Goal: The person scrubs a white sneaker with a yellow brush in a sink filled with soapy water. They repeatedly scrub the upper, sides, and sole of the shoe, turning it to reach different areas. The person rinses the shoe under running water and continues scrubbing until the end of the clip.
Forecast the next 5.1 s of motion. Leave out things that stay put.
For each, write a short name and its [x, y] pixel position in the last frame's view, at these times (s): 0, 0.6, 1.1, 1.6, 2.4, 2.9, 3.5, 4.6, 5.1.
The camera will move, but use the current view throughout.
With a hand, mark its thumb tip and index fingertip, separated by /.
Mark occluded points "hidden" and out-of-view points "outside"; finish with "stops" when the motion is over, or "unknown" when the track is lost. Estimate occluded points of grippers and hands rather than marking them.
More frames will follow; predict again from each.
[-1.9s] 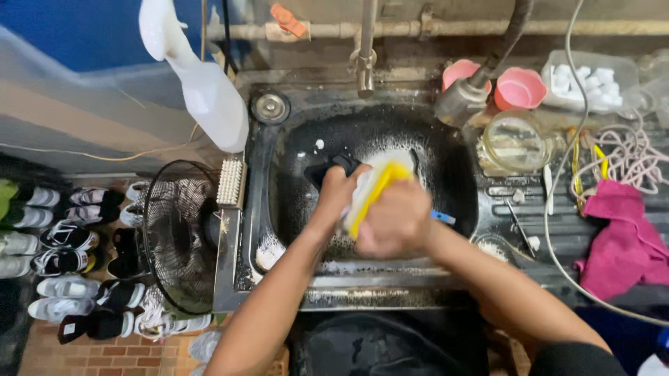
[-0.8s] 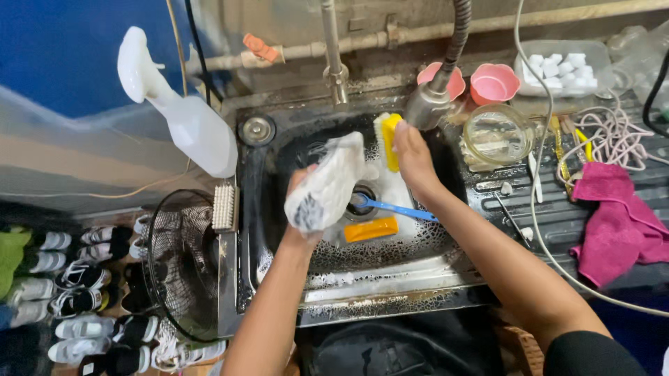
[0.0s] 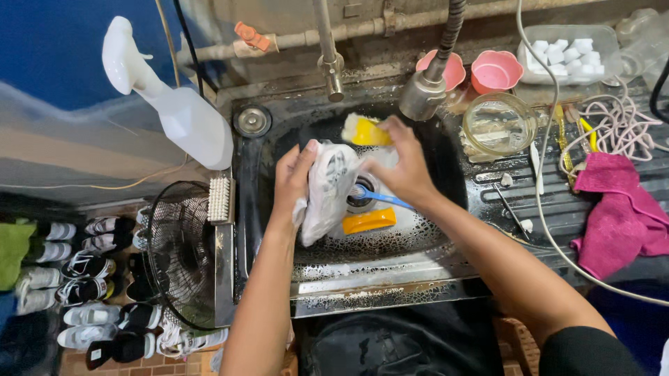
black sneaker with white sole: [327, 191] [332, 201] [328, 190] [332, 197] [318, 180] [339, 178] [339, 174] [335, 177] [324, 152]
yellow scrub brush: [367, 131] [353, 187] [347, 192] [362, 159] [336, 210] [361, 168] [400, 133] [384, 145] [368, 171]
left hand: [314, 152]/[317, 167] [345, 157]/[345, 170] [326, 138]/[341, 148] [336, 145]/[344, 153] [298, 129]/[320, 133] [337, 146]/[335, 133] [335, 158]/[335, 170] [328, 156]/[332, 165] [310, 167]/[309, 156]
right hand: [356, 172]/[376, 143] [329, 232]/[353, 232] [322, 242]/[343, 236] [332, 199]/[360, 196] [316, 256]/[339, 253] [330, 208]/[343, 203] [407, 110]/[404, 116] [372, 165]/[386, 183] [384, 130]/[356, 162]

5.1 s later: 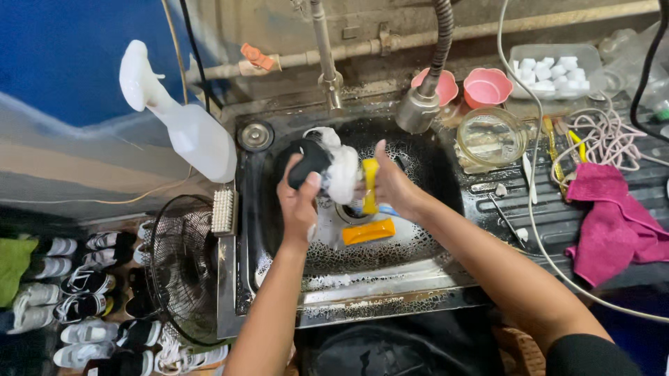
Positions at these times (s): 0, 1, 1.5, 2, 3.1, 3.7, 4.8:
black sneaker with white sole: [326, 167] [351, 161] [351, 171] [347, 183] [352, 175] [354, 194] [342, 203]
yellow scrub brush: [369, 185] [362, 213] [353, 206] [361, 179] [357, 212] [367, 184] [365, 170]
left hand: [314, 181]/[313, 171] [348, 179]/[345, 207] [344, 181]/[346, 205] [343, 180]/[341, 200] [343, 177]/[346, 183] [342, 164]/[355, 193] [353, 176]/[351, 197]
right hand: [383, 146]/[357, 176] [342, 214]/[360, 218] [342, 201]/[362, 213] [356, 170]/[371, 180] [339, 251]/[360, 255] [347, 214]/[369, 222] [354, 192]/[371, 196]

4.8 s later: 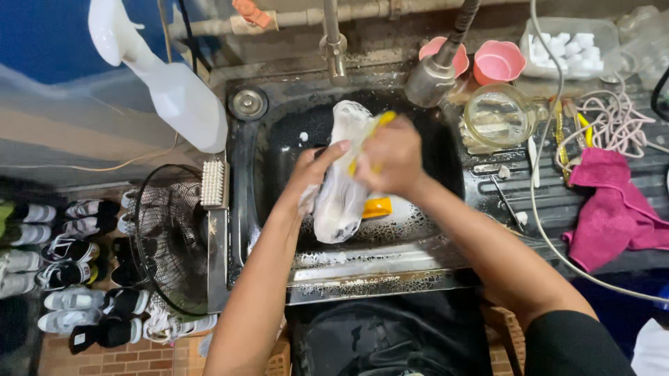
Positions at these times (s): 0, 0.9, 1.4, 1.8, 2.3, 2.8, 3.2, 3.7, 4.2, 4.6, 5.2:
black sneaker with white sole: [342, 175] [344, 177] [351, 189] [338, 159] [336, 164] [337, 176] [332, 174] [341, 180] [316, 136] [319, 144] [334, 155]
yellow scrub brush: [369, 141] [367, 153] [389, 140] [343, 188] [332, 177] [335, 155] [340, 164] [342, 166] [380, 134] [381, 159] [381, 159]
black toothbrush: [401, 156] [401, 156] [401, 156] [401, 156] hidden hidden hidden hidden hidden [405, 138] [520, 129]
left hand: [355, 147]/[351, 169] [350, 149]/[348, 172] [363, 166]/[343, 189] [321, 133]/[326, 164] [324, 134]/[333, 159] [336, 141]/[342, 163] [331, 139]/[338, 165] [346, 149]/[351, 164] [307, 126]/[304, 120] [306, 134]/[315, 132] [288, 122]/[332, 126]
right hand: [356, 164]/[373, 169] [363, 174]/[383, 180] [387, 142]/[399, 162] [332, 226]/[360, 229] [334, 202]/[354, 203] [337, 172]/[359, 176] [335, 184]/[359, 187] [342, 194]/[361, 195] [372, 149]/[382, 137] [411, 173]/[412, 152] [539, 148]/[522, 138]

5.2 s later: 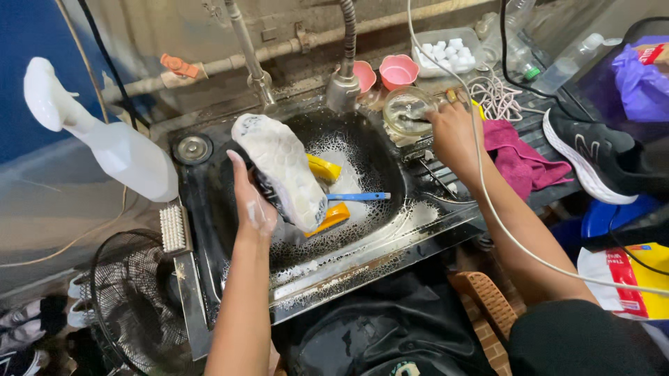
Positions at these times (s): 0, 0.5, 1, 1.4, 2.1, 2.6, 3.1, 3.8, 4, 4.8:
black sneaker with white sole: [280, 171] [287, 173] [298, 185] [297, 190] [297, 192] [297, 189] [287, 183] [258, 185] [267, 191] [274, 193]
black toothbrush: [424, 120] [367, 127] [303, 135] [296, 159] [296, 150] [297, 144] [296, 145] [290, 222] [285, 197] [280, 190]
left hand: [233, 151]/[273, 148] [257, 150]/[281, 157] [274, 159]/[295, 176] [280, 167]/[291, 191] [290, 172]/[294, 198] [274, 162]/[292, 181] [255, 154]/[283, 150] [235, 151]/[254, 167] [246, 155]/[264, 173] [255, 153]/[276, 175]
right hand: [442, 130]/[429, 126] [325, 116]/[331, 133] [312, 121]/[327, 141] [298, 145]/[319, 168] [317, 122]/[330, 139] [305, 132]/[318, 148] [307, 132]/[322, 149] [279, 208]/[303, 209] [278, 177]/[299, 180] [277, 172]/[297, 179]

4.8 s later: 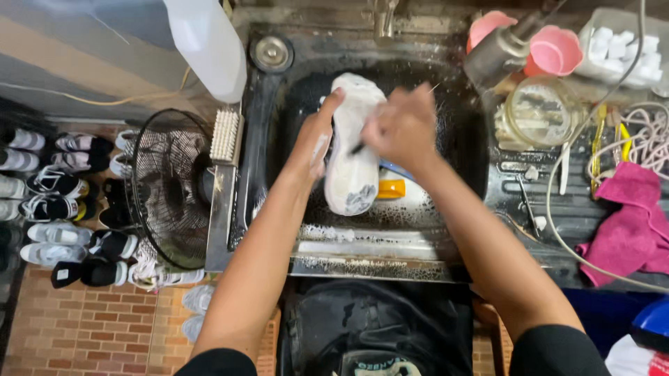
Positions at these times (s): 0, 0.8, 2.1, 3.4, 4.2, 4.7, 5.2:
black sneaker with white sole: [353, 144] [347, 139] [366, 127] [382, 135] [367, 144] [346, 130] [346, 144]
black toothbrush: [363, 144] [348, 153] [391, 125] [415, 98] [395, 113] [367, 129] [357, 155]
left hand: [356, 90]/[361, 122] [341, 96]/[349, 117] [370, 74]/[360, 90] [361, 102]/[378, 127] [369, 117]/[371, 136] [349, 100]/[351, 108] [348, 121]/[349, 123]
right hand: [369, 122]/[385, 139] [354, 133]/[369, 149] [397, 108]/[407, 132] [432, 87]/[423, 120] [412, 93]/[423, 116] [379, 108]/[390, 128] [355, 132]/[371, 142]

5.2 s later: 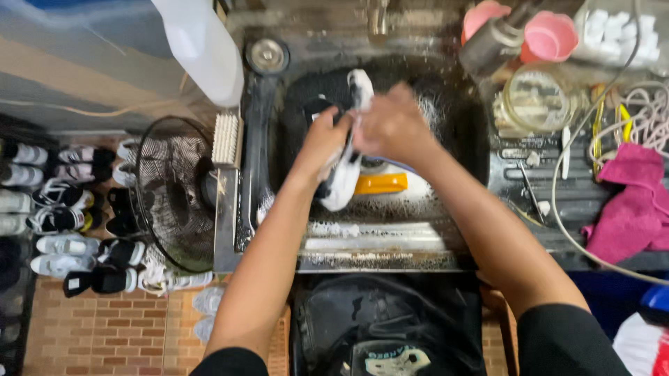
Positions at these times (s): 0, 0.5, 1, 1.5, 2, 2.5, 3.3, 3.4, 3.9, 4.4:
black sneaker with white sole: [344, 141] [345, 152] [341, 136] [338, 135] [335, 130] [365, 139] [375, 124] [373, 125] [364, 126] [354, 112]
black toothbrush: [356, 151] [356, 153] [356, 135] [362, 145] [369, 156] [423, 82] hidden hidden hidden hidden
left hand: [345, 118]/[346, 120] [358, 122]/[359, 122] [338, 115]/[335, 115] [334, 113]/[334, 113] [335, 112]/[339, 111] [372, 126]/[367, 115] [364, 122]/[368, 122] [351, 114]/[359, 127] [365, 116]/[357, 119] [345, 114]/[345, 114]
right hand: [353, 129]/[369, 138] [353, 128]/[371, 140] [375, 115]/[387, 135] [364, 126]/[379, 141] [348, 156]/[365, 171] [432, 69]/[439, 91] [440, 75]/[438, 105] [429, 82]/[436, 114] [431, 79]/[437, 125] [433, 72]/[442, 116]

